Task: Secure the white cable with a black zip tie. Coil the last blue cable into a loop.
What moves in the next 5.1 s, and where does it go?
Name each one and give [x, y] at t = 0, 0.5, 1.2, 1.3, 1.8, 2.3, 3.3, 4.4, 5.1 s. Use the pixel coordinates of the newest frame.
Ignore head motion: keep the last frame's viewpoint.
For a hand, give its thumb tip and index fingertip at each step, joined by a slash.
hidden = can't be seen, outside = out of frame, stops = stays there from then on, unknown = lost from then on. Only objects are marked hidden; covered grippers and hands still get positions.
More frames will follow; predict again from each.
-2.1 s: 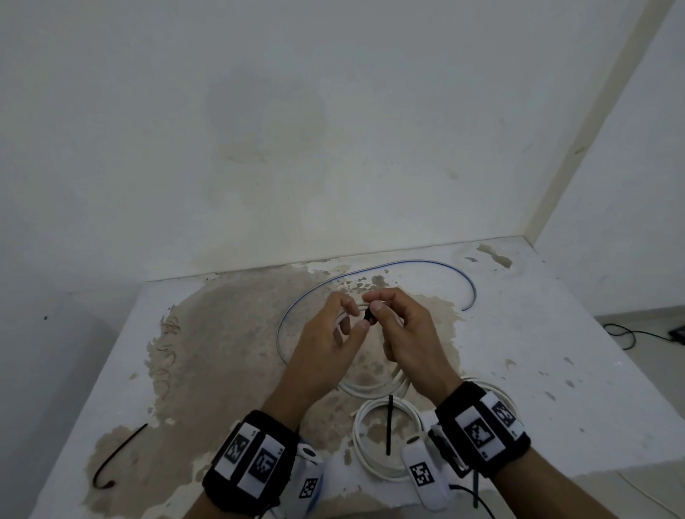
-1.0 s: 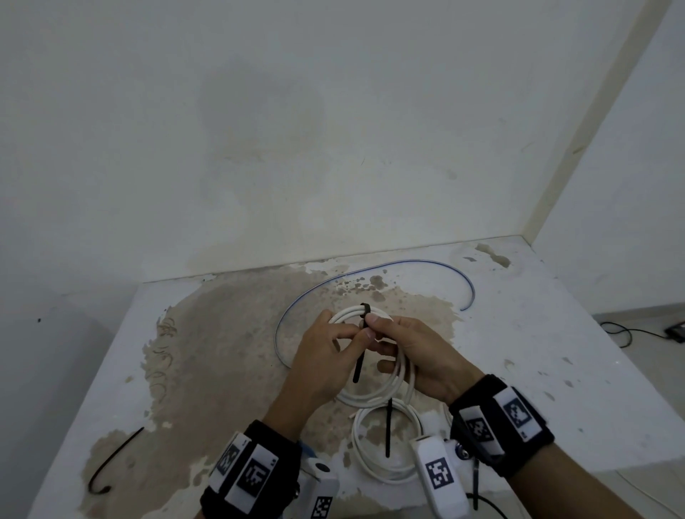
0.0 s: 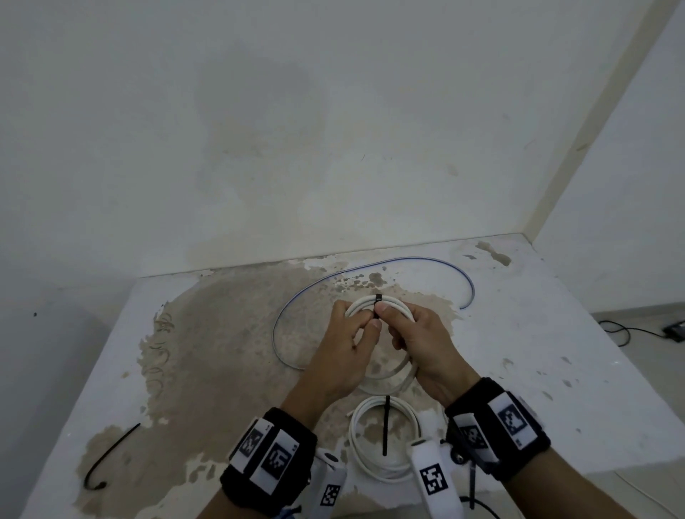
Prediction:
white cable coil: [380, 346] [371, 350] [208, 477] [209, 472] stops
black zip tie: [378, 307] [362, 339] [207, 452] [210, 450] [213, 454] [211, 459] [207, 468] stops
thin blue cable: [361, 266] [361, 266] [361, 266] [361, 266] [359, 267] [349, 272] [293, 333] [305, 285] [313, 307]
left hand: [376, 318]/[383, 334] [341, 334]/[341, 322] [188, 454]/[196, 465] [190, 452]/[198, 462] [202, 462]/[197, 459] [224, 348]/[243, 348] [212, 255]/[233, 256] [262, 255]/[281, 266] [300, 267]/[317, 280]
right hand: [379, 304]/[372, 311] [373, 312]/[361, 324] [332, 383]/[326, 392] [333, 382]/[328, 388] [323, 369]/[323, 362] [248, 388]/[249, 390] [306, 333]/[292, 328] [353, 351]/[336, 340] [315, 350]/[322, 355]

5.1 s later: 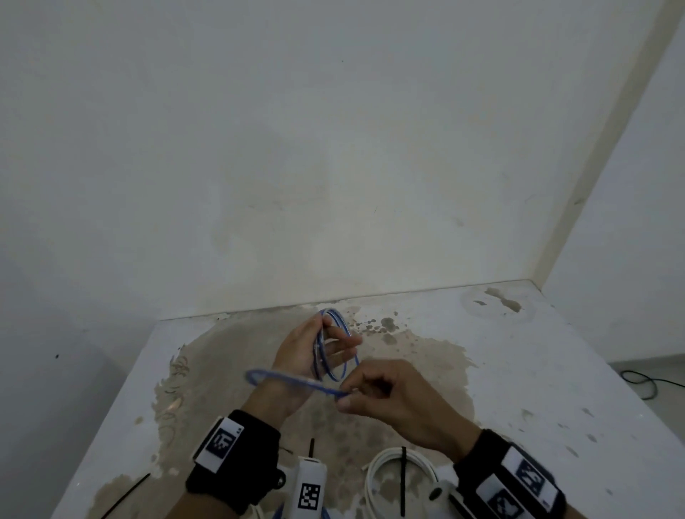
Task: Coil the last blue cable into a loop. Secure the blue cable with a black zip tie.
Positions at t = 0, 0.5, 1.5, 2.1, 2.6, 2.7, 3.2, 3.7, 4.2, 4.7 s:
thin blue cable: [330, 353] [364, 383] [369, 375] [371, 365] [322, 393] [305, 394] [268, 413] [260, 441] [308, 415] [360, 399]
black zip tie: [126, 495] [126, 495] [126, 495] [126, 495] [126, 495] [126, 495] [126, 495] [138, 502] [263, 415] [376, 378]
left hand: [322, 314]/[338, 327] [353, 337]/[378, 360] [343, 330]/[345, 344] [331, 334]/[354, 341] [295, 334]/[312, 354] [283, 333]/[298, 355] [187, 436]/[199, 431] outside [243, 440]/[238, 444] [351, 397]/[353, 408]
right hand: [338, 395]/[345, 400] [378, 327]/[404, 352] [428, 324]/[419, 322] [403, 332]/[387, 348] [353, 326]/[326, 354] [326, 340]/[301, 373] [283, 371]/[281, 395] [278, 398]/[274, 426] [316, 379]/[311, 408] [382, 385]/[368, 419]

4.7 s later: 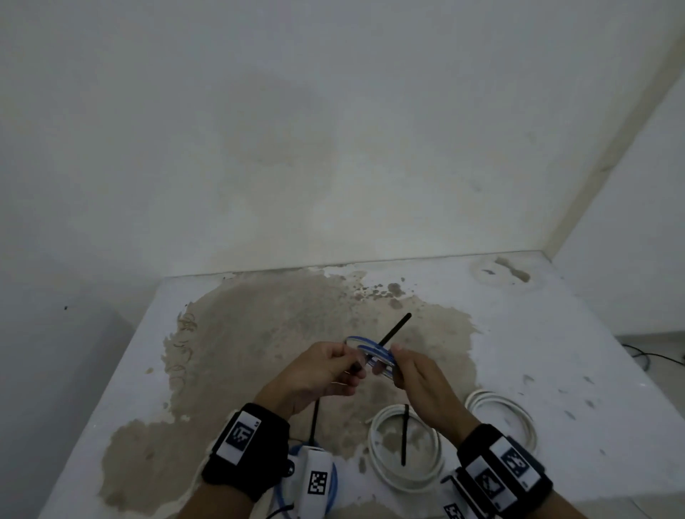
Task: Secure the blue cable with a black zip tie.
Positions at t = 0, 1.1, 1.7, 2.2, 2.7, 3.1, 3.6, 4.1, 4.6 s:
thin blue cable: [372, 355] [439, 341] [436, 351] [434, 359] [440, 363] [448, 356] [453, 365] [458, 359] [444, 366]
black zip tie: [387, 337] [423, 310] [429, 321] [430, 329] [433, 340] [443, 327] [451, 325] [449, 323] [441, 311]
left hand: [362, 354]/[365, 364] [417, 316]/[423, 314] [425, 327]/[430, 332] [428, 329]/[430, 330] [429, 327]/[429, 336] [427, 322]/[431, 341] [441, 328]/[454, 318] [446, 310]/[469, 300] [442, 311]/[454, 309]
right hand: [394, 343]/[380, 375] [445, 320]/[430, 299] [443, 326]/[426, 306] [441, 334]/[426, 312] [442, 336]/[434, 331] [457, 326]/[444, 323] [462, 317]/[444, 314] [466, 313]/[454, 304] [460, 319]/[459, 300]

